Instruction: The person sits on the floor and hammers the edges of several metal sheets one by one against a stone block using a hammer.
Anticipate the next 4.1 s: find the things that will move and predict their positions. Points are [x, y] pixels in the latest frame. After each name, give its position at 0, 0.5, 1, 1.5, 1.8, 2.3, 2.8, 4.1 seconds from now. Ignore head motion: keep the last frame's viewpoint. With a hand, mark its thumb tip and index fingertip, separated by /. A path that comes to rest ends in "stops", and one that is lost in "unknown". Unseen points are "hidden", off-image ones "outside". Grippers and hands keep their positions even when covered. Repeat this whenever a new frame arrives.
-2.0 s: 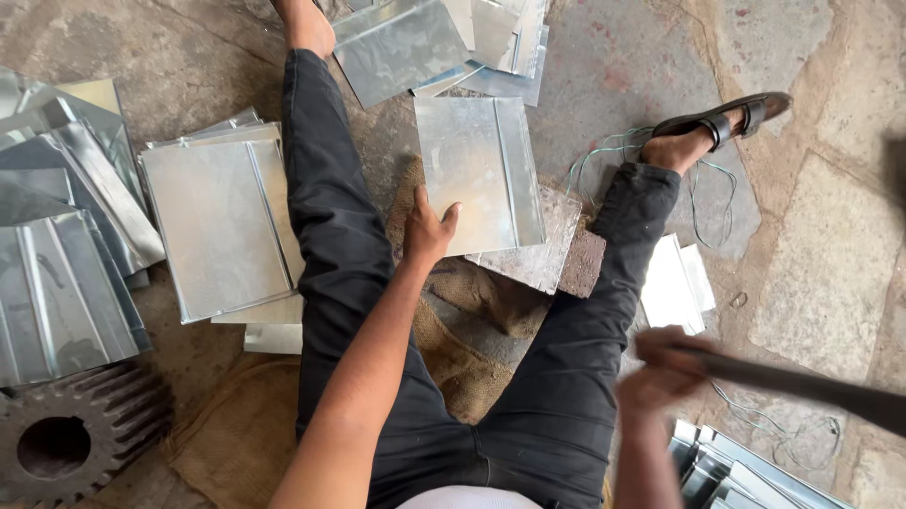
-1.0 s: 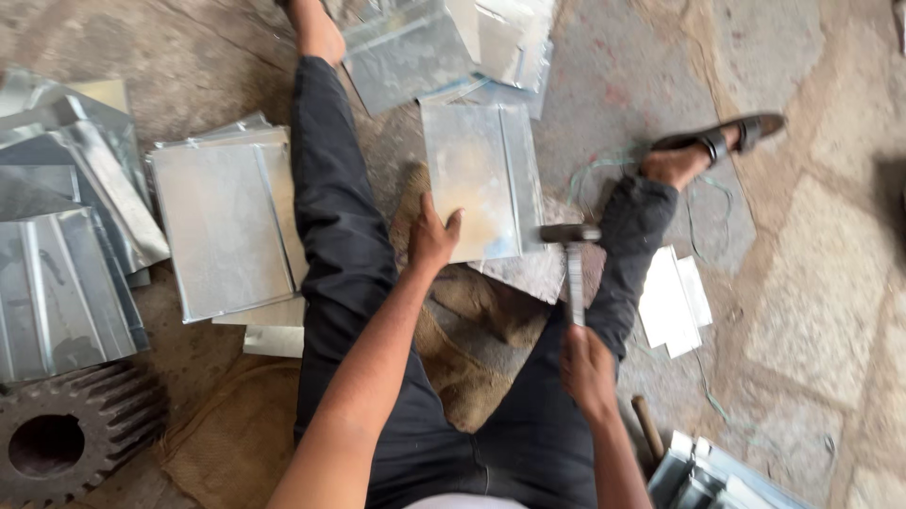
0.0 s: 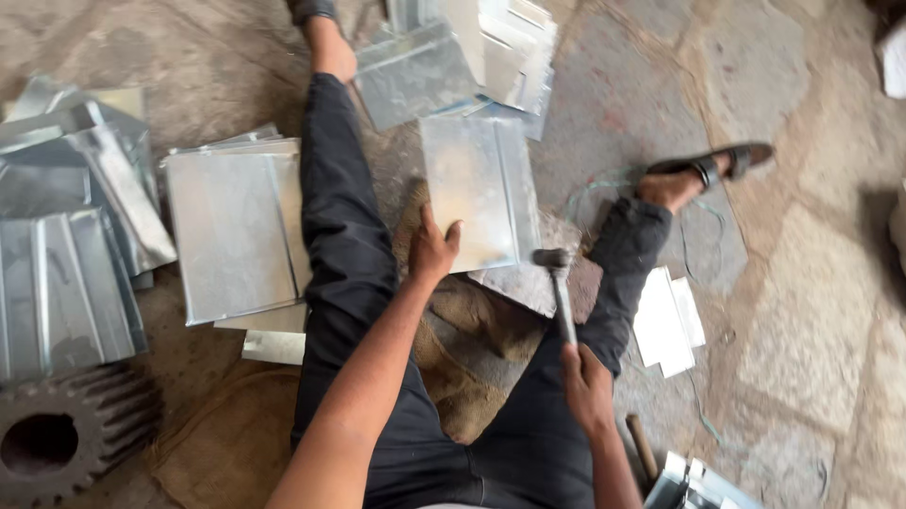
hammer: [562, 300] [574, 283] [544, 293] [555, 313] [595, 326] [589, 328] [581, 321] [840, 428]
ridged metal sheet: [480, 192] [478, 184] [476, 193] [466, 194] [487, 271] [489, 243] [496, 217] [490, 215]
left hand: [460, 217]/[430, 193] [456, 219]/[428, 199] [455, 219]/[425, 202] [444, 226]/[422, 204] [445, 261]/[429, 233] [488, 216]/[475, 175] [503, 228]/[517, 202] [504, 222]/[511, 190]
right hand: [568, 340]/[562, 359] [571, 335]/[559, 356] [547, 330]/[544, 341] [557, 352]/[540, 369] [581, 360]/[563, 374] [580, 360]/[561, 375] [572, 360]/[554, 375] [737, 411]/[703, 371]

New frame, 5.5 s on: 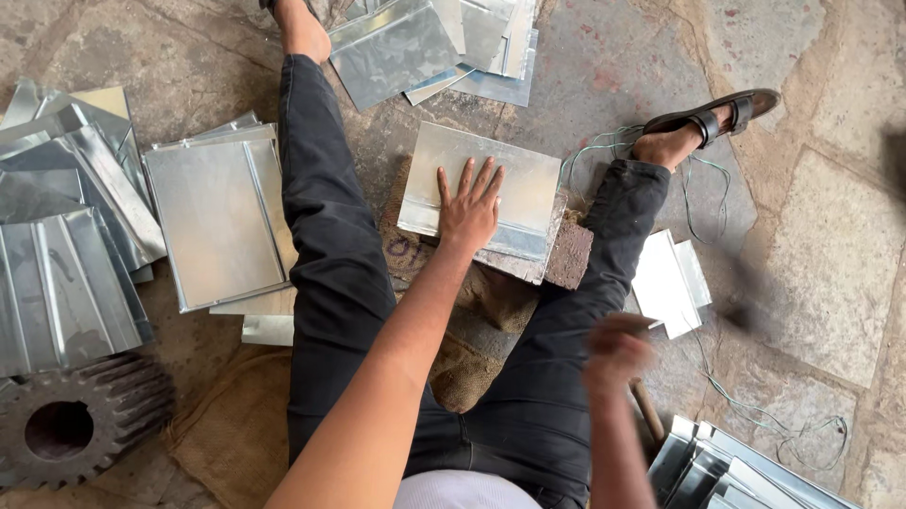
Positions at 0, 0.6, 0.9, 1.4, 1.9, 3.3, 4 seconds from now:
hammer: [694, 311] [726, 339] [634, 276] [564, 271] [758, 337] [594, 270] [550, 273]
right hand: [620, 325]/[610, 313] [634, 337]/[615, 325] [623, 321]/[608, 337] [588, 309]/[581, 322] [677, 357]/[636, 333] [586, 310]/[600, 314] [563, 316]/[561, 336]

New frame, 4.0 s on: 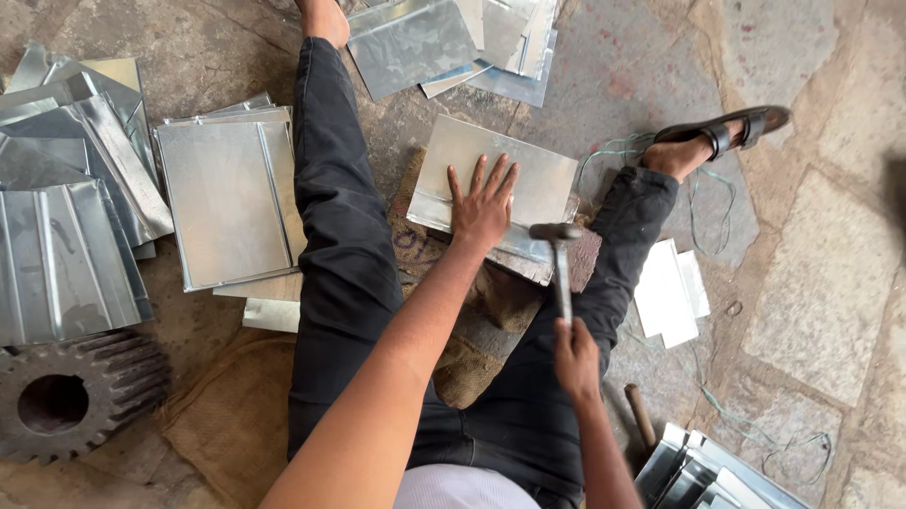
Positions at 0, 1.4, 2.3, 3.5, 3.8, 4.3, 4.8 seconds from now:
hammer: [561, 274] [689, 266] [566, 272] [597, 293] stops
ridged metal sheet: [493, 189] [490, 184] [480, 186] [518, 164] [471, 187] [500, 253] [499, 221]
left hand: [508, 198]/[514, 163] [508, 194]/[513, 160] [502, 193]/[503, 158] [491, 202]/[493, 190] [432, 204]/[432, 201] [451, 222]/[443, 216] [512, 206]/[508, 167]
right hand: [572, 318]/[568, 338] [652, 323]/[631, 339] [571, 318]/[580, 320] [601, 331]/[569, 342] [600, 331]/[565, 341] [601, 328]/[563, 333] [580, 323]/[566, 332]

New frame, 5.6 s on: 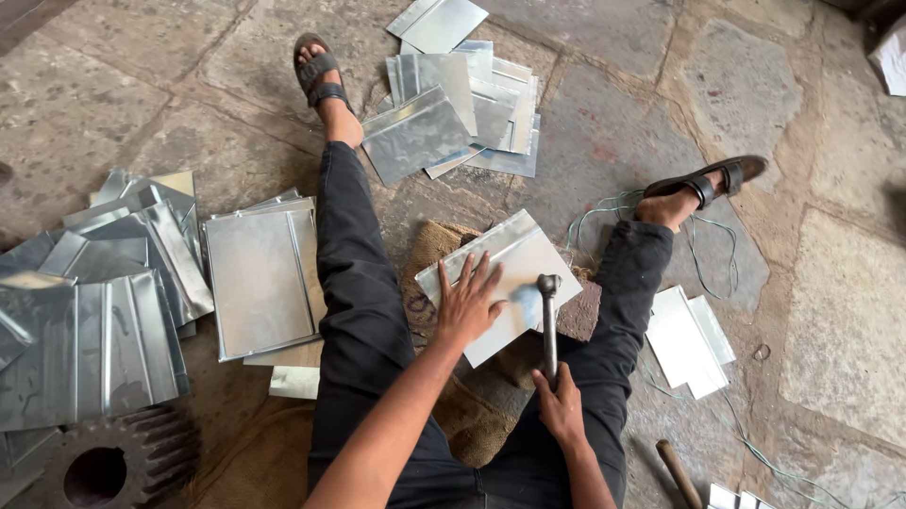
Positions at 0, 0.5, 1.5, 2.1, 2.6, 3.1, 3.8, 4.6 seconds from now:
hammer: [549, 325] [555, 326] [815, 443] [784, 324] [608, 293] [564, 304] [592, 295] [568, 302]
ridged metal sheet: [498, 287] [492, 286] [473, 303] [475, 305] [473, 298] [473, 304] [481, 307] [477, 298]
left hand: [504, 302]/[496, 260] [430, 298]/[427, 296] [435, 282]/[411, 278] [435, 282]/[412, 277] [432, 282]/[408, 280] [433, 286]/[408, 275] [443, 292]/[413, 278] [437, 286]/[411, 281]
right hand: [534, 368]/[545, 377] [549, 372]/[545, 387] [746, 441]/[698, 383] [699, 371]/[659, 365] [604, 355]/[586, 376] [580, 341]/[573, 368] [602, 349]/[587, 374] [592, 337]/[587, 360]

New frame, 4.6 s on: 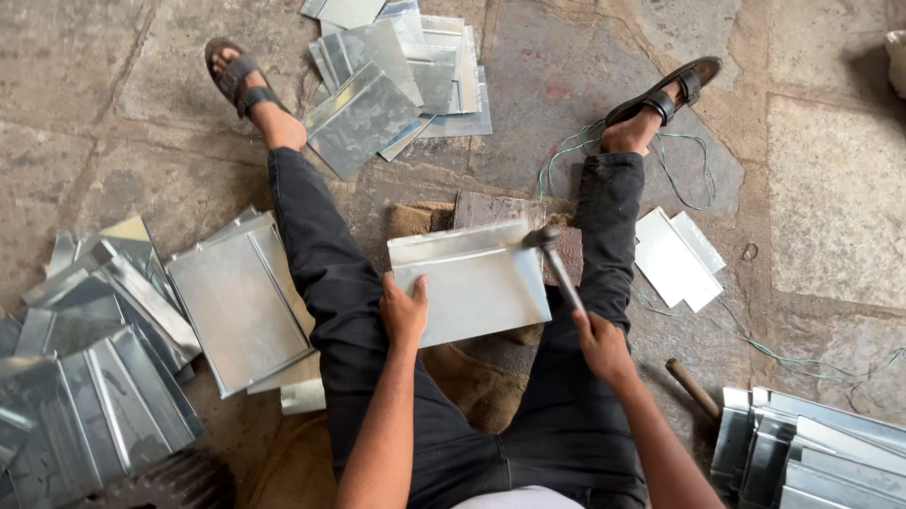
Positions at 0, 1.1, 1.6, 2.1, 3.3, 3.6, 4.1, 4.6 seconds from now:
hammer: [561, 273] [620, 255] [590, 285] [589, 311] [841, 360] [585, 249] [582, 248] [662, 246]
ridged metal sheet: [469, 283] [467, 278] [469, 289] [491, 260] [495, 278] [496, 282] [498, 279] [498, 274]
left hand: [426, 278]/[399, 276] [420, 283]/[391, 262] [429, 286]/[388, 260] [456, 217]/[457, 186] [496, 251]/[483, 221] stops
right hand: [589, 305]/[588, 328] [611, 310]/[603, 290] [592, 321]/[590, 307] [589, 326]/[579, 328] [772, 347]/[767, 303] [584, 281]/[587, 291] [587, 278]/[591, 290] [614, 278]/[611, 281]

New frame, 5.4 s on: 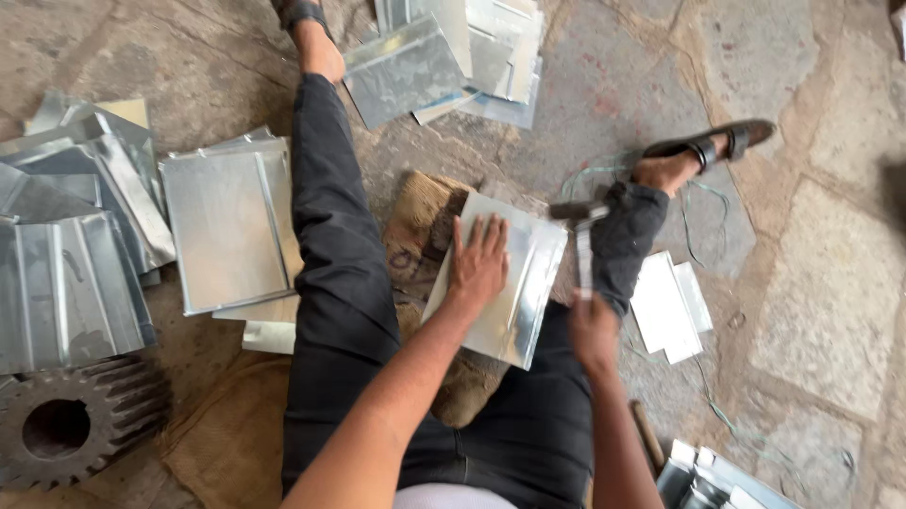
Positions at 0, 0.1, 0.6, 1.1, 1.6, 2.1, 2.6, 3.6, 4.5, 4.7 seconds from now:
hammer: [583, 254] [625, 240] [651, 261] [576, 266] [615, 268] [610, 263] [568, 263] [568, 244] [556, 288] [578, 311]
ridged metal sheet: [498, 279] [499, 273] [501, 279] [502, 277] [496, 270] [492, 259] [485, 261] [481, 260] [469, 229] [478, 197]
left hand: [507, 251]/[504, 216] [506, 252]/[503, 218] [507, 252]/[504, 219] [497, 257]/[479, 217] [474, 270]/[436, 230] [467, 265]/[430, 231] [463, 264]/[430, 234] [455, 258]/[422, 232] [444, 235]/[415, 231] [466, 217]/[418, 197]
right hand: [590, 288]/[585, 306] [605, 289]/[591, 307] [616, 301]/[597, 314] [571, 297]/[573, 305] [610, 305]/[591, 329] [594, 296]/[581, 298] [579, 297]/[576, 310] [576, 278]/[568, 291] [557, 323]/[542, 340] [566, 349]/[555, 365]

